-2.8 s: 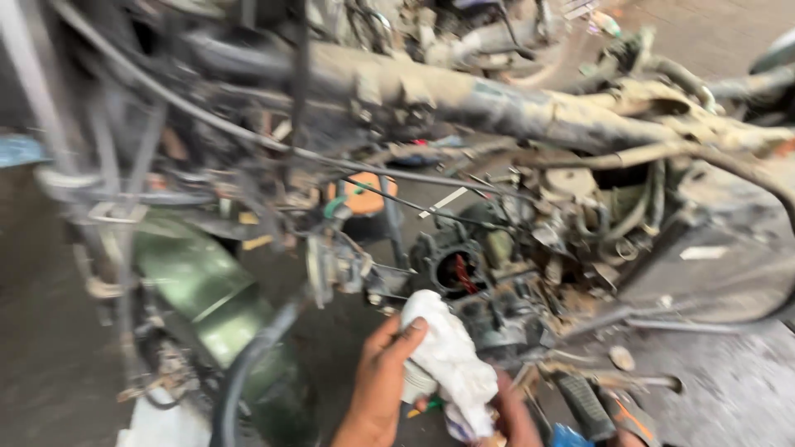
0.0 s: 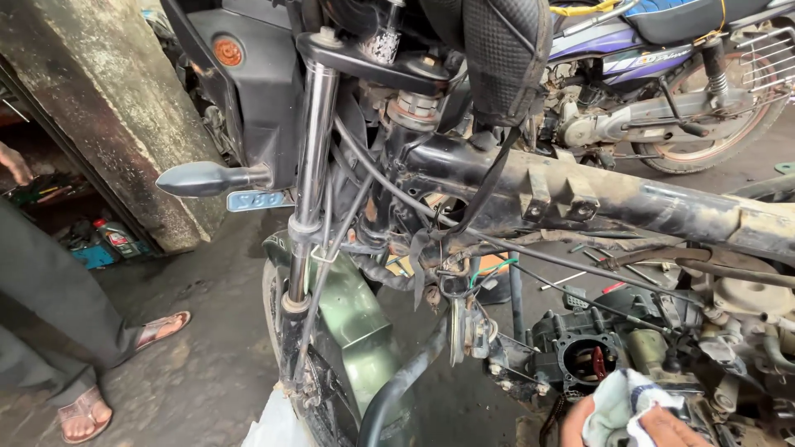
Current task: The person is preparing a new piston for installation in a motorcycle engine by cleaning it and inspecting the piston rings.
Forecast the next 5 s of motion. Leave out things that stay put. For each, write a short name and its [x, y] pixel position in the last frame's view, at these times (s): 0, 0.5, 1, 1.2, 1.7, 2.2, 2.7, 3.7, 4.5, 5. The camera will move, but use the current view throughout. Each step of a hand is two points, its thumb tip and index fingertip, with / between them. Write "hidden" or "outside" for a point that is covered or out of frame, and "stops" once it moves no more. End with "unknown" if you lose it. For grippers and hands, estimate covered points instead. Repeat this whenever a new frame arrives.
white cloth with blue stripes: hidden [588, 416] [582, 427] [606, 437] [621, 430] [605, 434] [591, 439] outside [614, 444] [566, 442]

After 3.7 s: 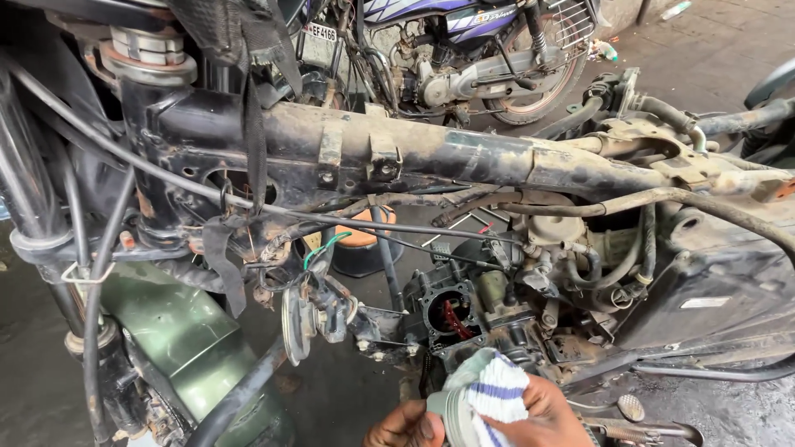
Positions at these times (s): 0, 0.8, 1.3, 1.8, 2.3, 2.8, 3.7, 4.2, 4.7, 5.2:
white cloth with blue stripes: [489, 391] [507, 382] [460, 395] [475, 393] [484, 388] [478, 379] [498, 392] [546, 337] [560, 415] [560, 415]
silver piston: [452, 417] [460, 413] [435, 410] [435, 403] [435, 397] [436, 392] [435, 395] [423, 402] [427, 398] hidden
left hand: [426, 413]/[429, 404] [423, 392]/[441, 392] [432, 395]/[443, 394] [441, 426]/[452, 392] unknown
right hand: [485, 419]/[487, 390] [502, 394]/[492, 375] [470, 418]/[454, 379] [496, 425]/[477, 389] [510, 397]/[503, 371] [462, 414]/[462, 363] [513, 417]/[503, 374] [555, 368]/[533, 337] outside outside

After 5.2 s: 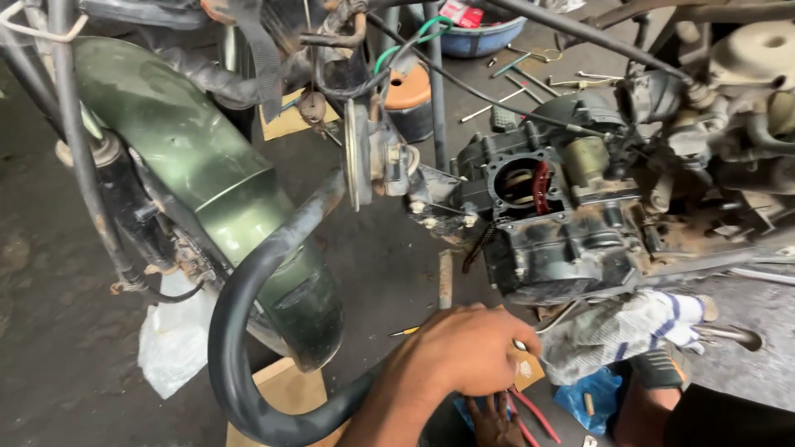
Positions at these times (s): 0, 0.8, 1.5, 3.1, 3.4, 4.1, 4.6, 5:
silver piston: hidden hidden [480, 389] [521, 328] [508, 337] stops
blue plastic packet with red print: [478, 410] [494, 373] [486, 331] [496, 259] [498, 260] [489, 277] [458, 281] [481, 305]
left hand: [503, 374]/[536, 358] [487, 363]/[468, 351] [479, 323]/[464, 314] [481, 273]/[473, 264] [482, 250]/[469, 246] [468, 258]/[457, 257] [455, 258]/[446, 230] [479, 292]/[478, 255]
right hand: [470, 431]/[465, 389] [490, 351]/[473, 344] [474, 388]/[455, 364] [517, 344]/[521, 307] [492, 339]/[493, 326] unknown

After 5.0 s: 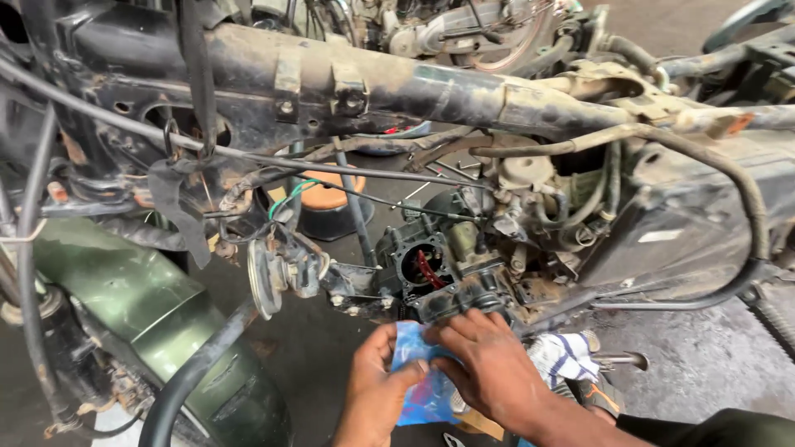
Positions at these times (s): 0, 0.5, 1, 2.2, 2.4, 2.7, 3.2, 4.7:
blue plastic packet with red print: [424, 375] [414, 395] [417, 393] [430, 345] [430, 350] [424, 347] [423, 340] [456, 334]
left hand: [421, 365]/[417, 333] [402, 349]/[398, 355] [405, 332]/[398, 339] [421, 351]/[422, 343] [428, 351]/[421, 357] [413, 347]/[411, 332] [397, 345]/[391, 328] [420, 338]/[426, 348]
right hand: [438, 369]/[429, 339] [427, 394]/[425, 381] [427, 399]/[429, 379] [445, 338]/[456, 335] [441, 343]/[443, 338] [438, 340]/[445, 344] [444, 330]/[447, 343] [448, 339]/[429, 334]

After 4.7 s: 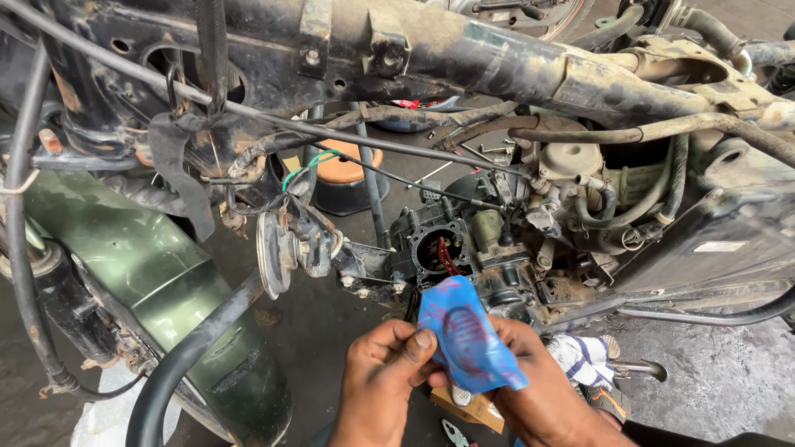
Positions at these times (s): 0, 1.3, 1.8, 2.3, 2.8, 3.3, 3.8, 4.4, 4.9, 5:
blue plastic packet with red print: [466, 335] [385, 320] [394, 318] [391, 326] [425, 367] [431, 358] [438, 354] [424, 354] [414, 351] [414, 356]
yellow and green handled blade tool: hidden hidden hidden [413, 424] [427, 365] [427, 367] [425, 369] [450, 383] [444, 383] [444, 386]
left hand: [426, 335]/[431, 346] [364, 319]/[370, 318] [371, 320]/[374, 320] [370, 319]/[368, 310] [408, 333]/[407, 328] [409, 356]/[421, 338] [411, 357]/[416, 343] [408, 330]/[405, 332] [398, 338]/[399, 327] [400, 343]/[402, 331]

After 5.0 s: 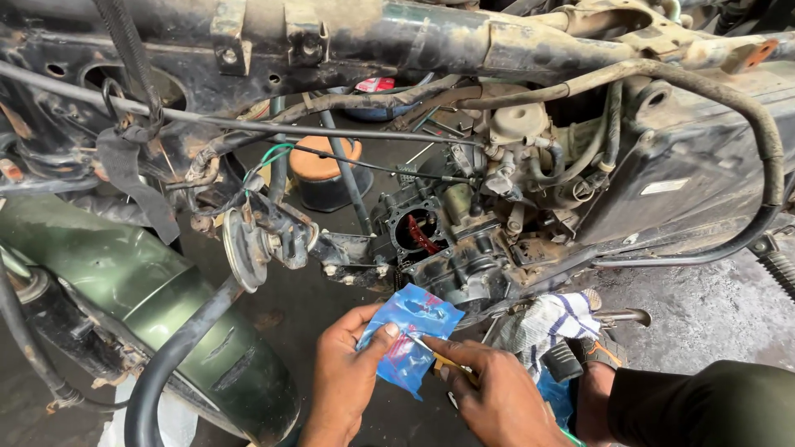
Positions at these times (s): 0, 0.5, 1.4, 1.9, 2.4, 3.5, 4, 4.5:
blue plastic packet with red print: [410, 335] [413, 342] [430, 323] [410, 319] [397, 323] [398, 319] [452, 375] [399, 312]
yellow and green handled blade tool: [442, 361] [436, 356] [436, 355] [431, 356] [427, 356] [429, 355] [483, 289] hidden
left hand: [394, 324]/[396, 312] [398, 326]/[403, 332] [415, 332]/[411, 335] [409, 331]/[412, 327] [395, 329]/[402, 340] [407, 338]/[412, 353] [431, 366]/[438, 350] [385, 321]/[392, 332]
right hand: [451, 377]/[425, 333] [447, 373]/[428, 342] [440, 364]/[427, 341] [441, 368]/[421, 333] [438, 369]/[418, 331] [429, 362]/[420, 329] [485, 300]/[469, 301] unknown

